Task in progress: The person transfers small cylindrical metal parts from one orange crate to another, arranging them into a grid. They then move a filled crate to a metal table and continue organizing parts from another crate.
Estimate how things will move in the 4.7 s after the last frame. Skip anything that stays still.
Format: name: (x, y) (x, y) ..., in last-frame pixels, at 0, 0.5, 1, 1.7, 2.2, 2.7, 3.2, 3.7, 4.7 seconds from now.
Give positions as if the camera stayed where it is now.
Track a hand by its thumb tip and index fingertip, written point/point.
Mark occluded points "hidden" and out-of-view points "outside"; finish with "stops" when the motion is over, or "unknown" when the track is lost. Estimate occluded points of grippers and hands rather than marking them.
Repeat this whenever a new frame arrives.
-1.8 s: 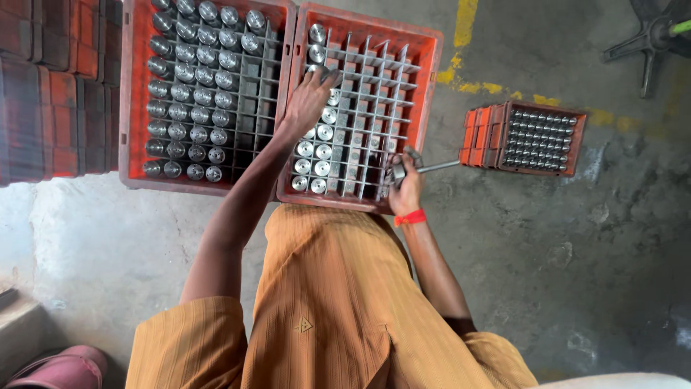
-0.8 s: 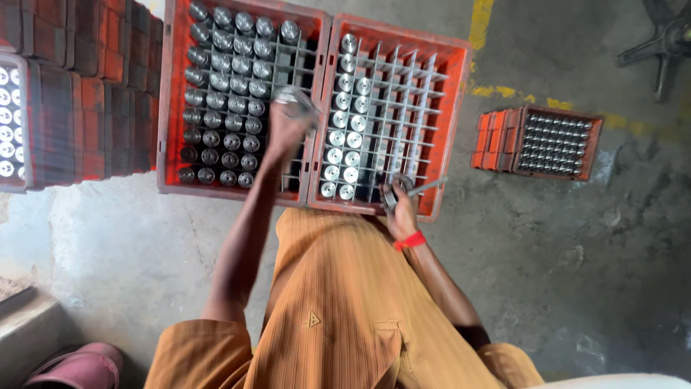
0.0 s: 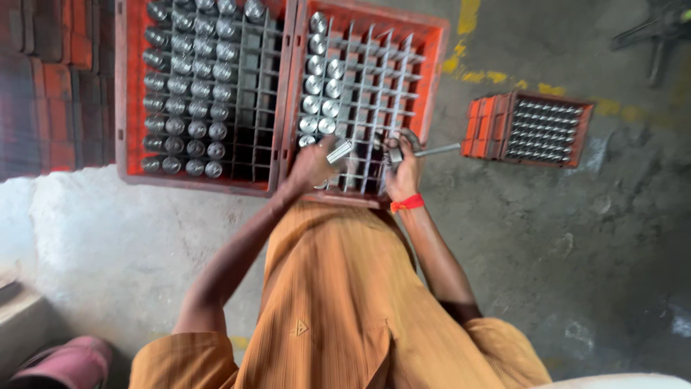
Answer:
metal ring gauge with rod handle: (404, 155) (406, 188) (404, 201) (363, 160) (411, 149) (406, 177) (335, 98) (325, 51) (406, 184)
shiny metal cylinder: (340, 151) (338, 47) stops
shiny metal cylinder: (255, 9) (255, 9) (259, 9) (338, 177) (341, 147) (332, 29) (332, 29) (332, 29) (338, 25)
left hand: (354, 158)/(341, 137) (313, 46)/(326, 26) (279, 9)/outside (341, 186)/(337, 172) (357, 153)/(343, 133) (323, 68)/(319, 48) (268, 133)/(264, 123) (255, 156)/(250, 146) (330, 19)/outside
right hand: (399, 135)/(402, 128) (402, 168)/(404, 159) (401, 182)/(402, 176) (355, 143)/(356, 138) (403, 131)/(406, 124) (401, 155)/(402, 149) (336, 67)/(329, 58) (324, 16)/(323, 12) (399, 165)/(396, 155)

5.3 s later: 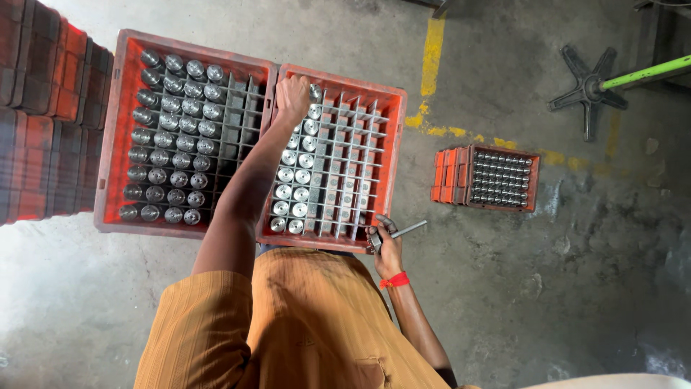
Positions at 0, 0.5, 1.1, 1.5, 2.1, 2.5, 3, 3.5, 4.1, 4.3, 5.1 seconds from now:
metal ring gauge with rod handle: (383, 238) (373, 232) (349, 217) (348, 225) (345, 222) (380, 208) (371, 221) (355, 226) (348, 224) (362, 216) (360, 222)
shiny metal cylinder: (191, 216) (191, 216) (183, 199) (176, 187) (327, 235) (312, 226) stops
shiny metal cylinder: (195, 199) (195, 199) (195, 199) (195, 199) (195, 199) (195, 199) (195, 199) (199, 198) (331, 237) (322, 234) (314, 210)
left hand: (309, 89)/(309, 83) (236, 175)/(238, 159) (205, 203)/(199, 198) (208, 187)/(196, 176) (333, 248)/(327, 235) (309, 232)/(318, 220) (211, 202)/(199, 188) (232, 201)/(218, 196) (337, 251)/(332, 240) (329, 245)/(323, 228) (216, 180)/(197, 166)
right hand: (379, 221)/(376, 213) (366, 215)/(364, 208) (337, 201)/(335, 195) (340, 211)/(336, 203) (333, 205)/(330, 199) (372, 191)/(372, 185) (363, 205)/(362, 199) (347, 210)/(346, 204) (336, 209)/(333, 204) (355, 199)/(354, 194) (353, 205)/(353, 198)

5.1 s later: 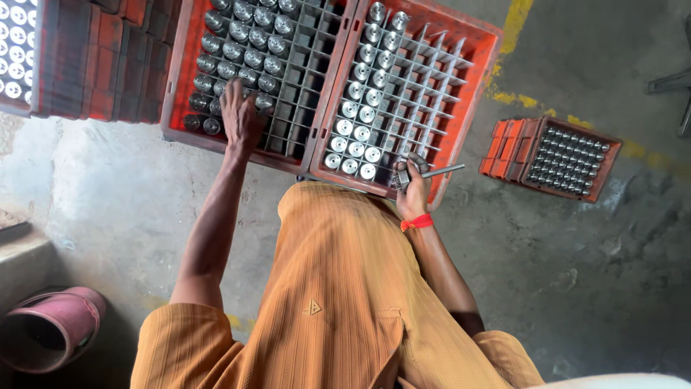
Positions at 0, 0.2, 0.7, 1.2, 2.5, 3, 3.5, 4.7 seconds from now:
metal ring gauge with rod handle: (413, 177) (411, 184) (405, 153) (437, 156) (401, 157) (403, 156) (439, 162) (400, 151)
shiny metal cylinder: (263, 102) (250, 105) (376, 165) (376, 156) (379, 138) stops
shiny metal cylinder: (269, 83) (269, 83) (269, 83) (269, 83) (344, 133) (382, 169) (383, 120) (384, 120)
shiny metal cylinder: (273, 65) (273, 65) (273, 65) (273, 65) (273, 65) (273, 65) (273, 65) (375, 165)
left hand: (275, 107)/(259, 88) (270, 107)/(253, 90) (373, 175)/(369, 155) (375, 167)/(372, 146) (358, 141)/(348, 121) (386, 188)/(379, 170) (359, 122)/(381, 109) (378, 176)/(372, 165)
right hand: (410, 158)/(411, 151) (406, 164)/(407, 157) (400, 135)/(402, 129) (432, 136)/(434, 128) (396, 139)/(399, 134) (397, 137)/(397, 131) (439, 140)/(442, 134) (396, 129)/(397, 126)

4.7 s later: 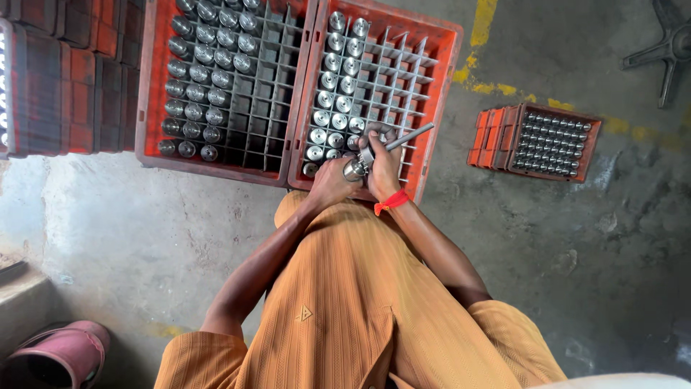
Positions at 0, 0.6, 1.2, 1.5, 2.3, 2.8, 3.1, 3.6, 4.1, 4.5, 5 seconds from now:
metal ring gauge with rod handle: (378, 152) (390, 160) (412, 165) (410, 174) (385, 148) (411, 148) (415, 160) (410, 179) (395, 178) (375, 152) (424, 151)
shiny metal cylinder: (355, 169) (368, 171) (361, 107) stops
shiny metal cylinder: (243, 64) (243, 64) (243, 64) (243, 64) (357, 163) (361, 154) (363, 90) stops
shiny metal cylinder: (246, 43) (246, 43) (246, 43) (246, 43) (246, 43) (246, 43) (246, 43) (246, 43) (241, 71) (349, 167) (358, 137)
left hand: (360, 180)/(353, 169) (375, 191)/(370, 176) (339, 101)/(348, 91) (261, 63)/(237, 41) (357, 172)/(354, 158) (372, 166)/(363, 145) (349, 99)/(373, 76) (263, 44)/(242, 15) (269, 71)/(262, 65) (350, 176)/(347, 158) (372, 143)/(362, 120)
right hand: (371, 132)/(372, 128) (380, 141)/(380, 134) (406, 144)/(408, 138) (405, 153)/(406, 147) (377, 130)/(379, 124) (403, 130)/(407, 122) (411, 138)/(413, 131) (405, 160)/(405, 153) (388, 160)/(390, 155) (366, 134)/(368, 130) (419, 131)/(421, 124)

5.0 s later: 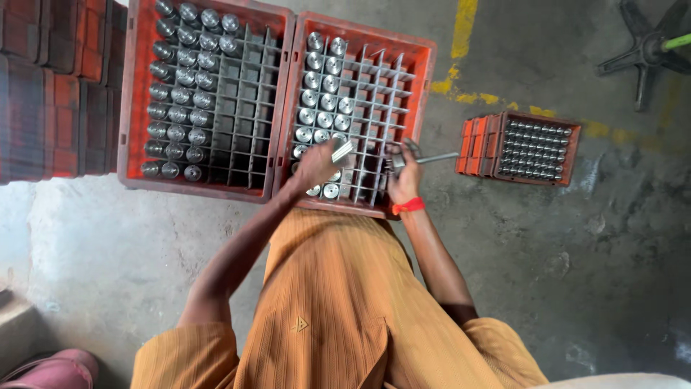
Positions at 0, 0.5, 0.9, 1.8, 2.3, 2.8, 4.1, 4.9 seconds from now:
metal ring gauge with rod handle: (407, 162) (403, 183) (398, 193) (360, 166) (378, 177) (418, 169) (371, 167) (423, 179)
shiny metal cylinder: (342, 151) (349, 88) stops
shiny metal cylinder: (229, 44) (229, 44) (229, 44) (338, 184) (359, 189) (350, 71) stops
shiny metal cylinder: (230, 23) (230, 23) (230, 23) (230, 23) (230, 23) (230, 23) (335, 175) (346, 54)
left hand: (356, 156)/(346, 135) (321, 80)/(332, 66) (249, 49)/(227, 23) (342, 195)/(340, 179) (365, 209)/(362, 194) (349, 77)/(361, 52) (342, 183)/(336, 169) (352, 69)/(344, 32)
right hand: (401, 143)/(403, 136) (398, 163)/(399, 155) (393, 173)/(394, 167) (350, 148)/(352, 145) (368, 161)/(368, 156) (415, 146)/(417, 142) (365, 151)/(366, 145) (422, 158)/(424, 154)

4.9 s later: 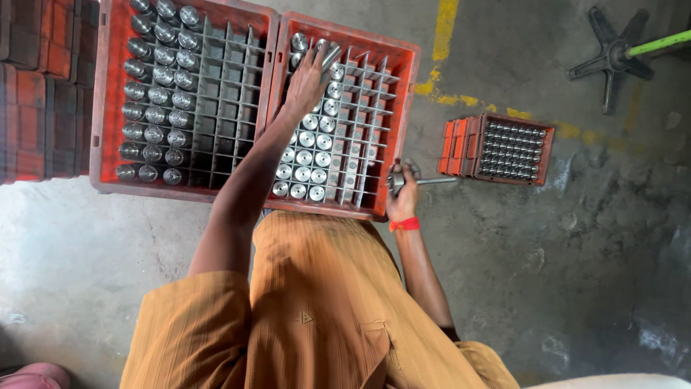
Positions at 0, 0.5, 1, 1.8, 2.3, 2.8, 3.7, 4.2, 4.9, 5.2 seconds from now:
metal ring gauge with rod handle: (407, 180) (386, 189) (370, 182) (345, 177) (390, 173) (379, 185) (344, 175) (359, 186) (386, 187) (373, 179)
shiny metal cylinder: (172, 176) (172, 176) (165, 176) (324, 186) (332, 196) stops
shiny metal cylinder: (148, 173) (148, 173) hidden hidden hidden hidden (294, 180) (336, 201) (353, 195) (353, 195)
left hand: (336, 70)/(328, 33) (245, 135)/(248, 118) (182, 175)/(164, 173) (325, 193)/(318, 177) (320, 206)/(335, 189) (177, 170)/(166, 158) (306, 183)/(294, 169) (344, 217)/(338, 196) (189, 161)/(192, 147) (131, 162)/(119, 159)
right hand: (406, 160)/(407, 155) (380, 172)/(381, 165) (361, 167)/(360, 162) (339, 156)/(339, 152) (383, 157)/(385, 149) (371, 167)/(371, 162) (335, 158)/(335, 153) (350, 169)/(350, 163) (379, 168)/(380, 162) (365, 162)/(365, 157)

